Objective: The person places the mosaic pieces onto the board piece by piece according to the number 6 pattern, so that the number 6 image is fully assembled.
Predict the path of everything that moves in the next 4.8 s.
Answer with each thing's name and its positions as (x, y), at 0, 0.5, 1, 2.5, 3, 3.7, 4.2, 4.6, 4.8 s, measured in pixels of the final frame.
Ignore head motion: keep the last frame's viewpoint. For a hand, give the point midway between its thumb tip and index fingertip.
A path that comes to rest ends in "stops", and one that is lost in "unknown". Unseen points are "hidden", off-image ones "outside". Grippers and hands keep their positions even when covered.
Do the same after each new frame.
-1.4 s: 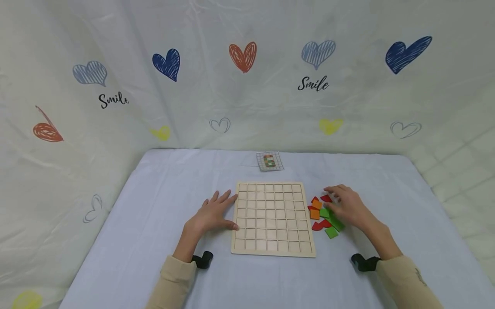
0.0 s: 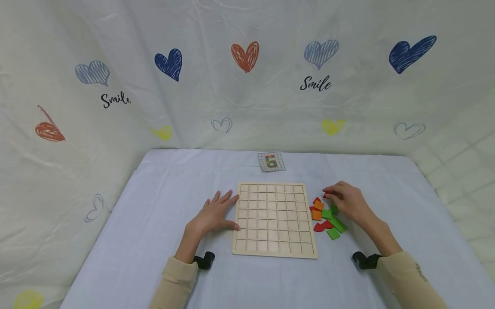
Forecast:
red quarter-circle tile: (326, 195) (315, 195) (301, 198) (280, 196) stops
right hand: (332, 195) (321, 195) (307, 197) (283, 194) (285, 195) (296, 196) (312, 199) (321, 203) (322, 204)

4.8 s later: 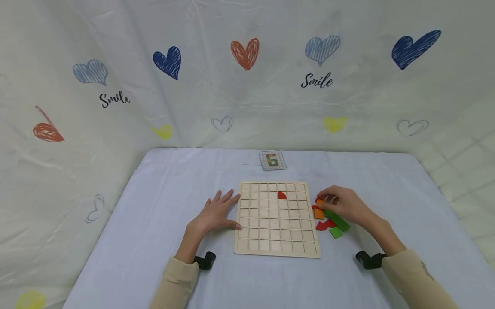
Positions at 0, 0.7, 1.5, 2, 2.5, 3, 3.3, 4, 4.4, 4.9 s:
orange square tile: (320, 203) (320, 204) (318, 205) (323, 204) (322, 202) (315, 198) (307, 195) (289, 193) (279, 193) (274, 194)
right hand: (325, 203) (325, 206) (322, 207) (323, 206) (326, 203) (320, 199) (312, 196) (293, 196) (284, 195) (280, 196)

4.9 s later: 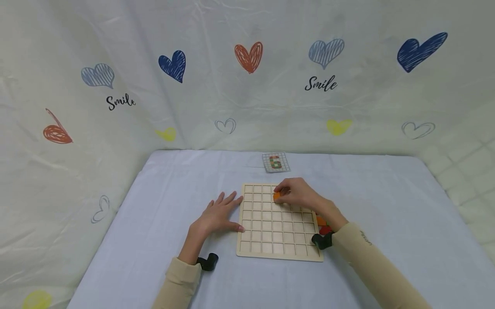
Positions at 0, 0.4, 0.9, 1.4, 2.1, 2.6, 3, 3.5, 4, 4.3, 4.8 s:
red quarter-circle tile: (317, 203) (317, 203) (317, 203) (317, 203) (317, 203) (317, 203) (317, 204) (317, 202) (316, 200) (313, 195) (301, 195)
right hand: (282, 198) (283, 198) (283, 199) (296, 198) (320, 201) (323, 205) (322, 206) (322, 205) (320, 202) (316, 198) (306, 198)

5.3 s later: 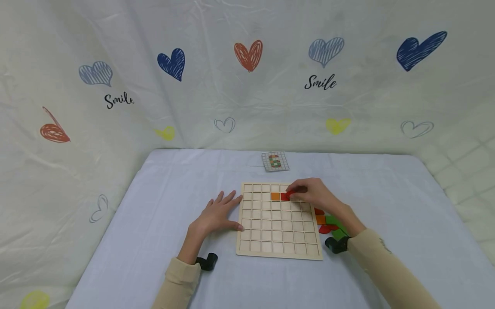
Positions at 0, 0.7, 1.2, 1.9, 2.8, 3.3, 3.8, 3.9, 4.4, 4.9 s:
red quarter-circle tile: (289, 194) (272, 194) (265, 196) stops
right hand: (294, 196) (279, 193) (270, 195) (271, 195) (293, 196) (310, 200) (325, 206) (327, 209) (335, 218) (337, 221)

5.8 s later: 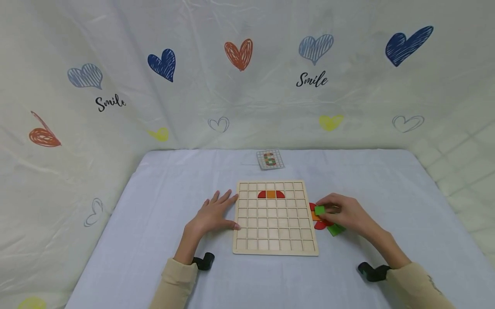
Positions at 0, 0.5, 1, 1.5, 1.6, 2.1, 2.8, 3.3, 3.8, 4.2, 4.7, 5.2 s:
green square tile: (319, 210) (307, 207) (294, 204) (282, 202) (280, 201) (271, 201) (263, 202) stops
right hand: (325, 212) (312, 209) (300, 207) (288, 204) (286, 203) (277, 203) (267, 204) (266, 205) (276, 203) (293, 204) (312, 206) (323, 213)

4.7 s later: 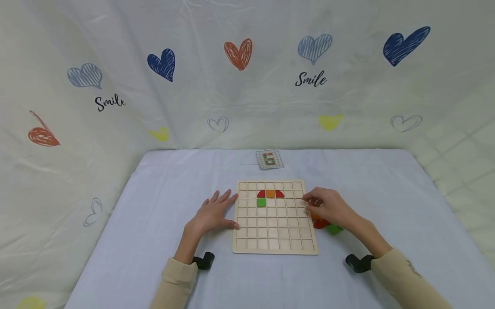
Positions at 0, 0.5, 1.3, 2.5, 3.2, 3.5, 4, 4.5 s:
orange square tile: (315, 216) (315, 215) (315, 215) (316, 213) (305, 209) (296, 208) (279, 208) (268, 210)
right hand: (311, 205) (323, 212) (321, 219) (319, 217) (312, 211) (303, 210) (287, 210) (275, 212)

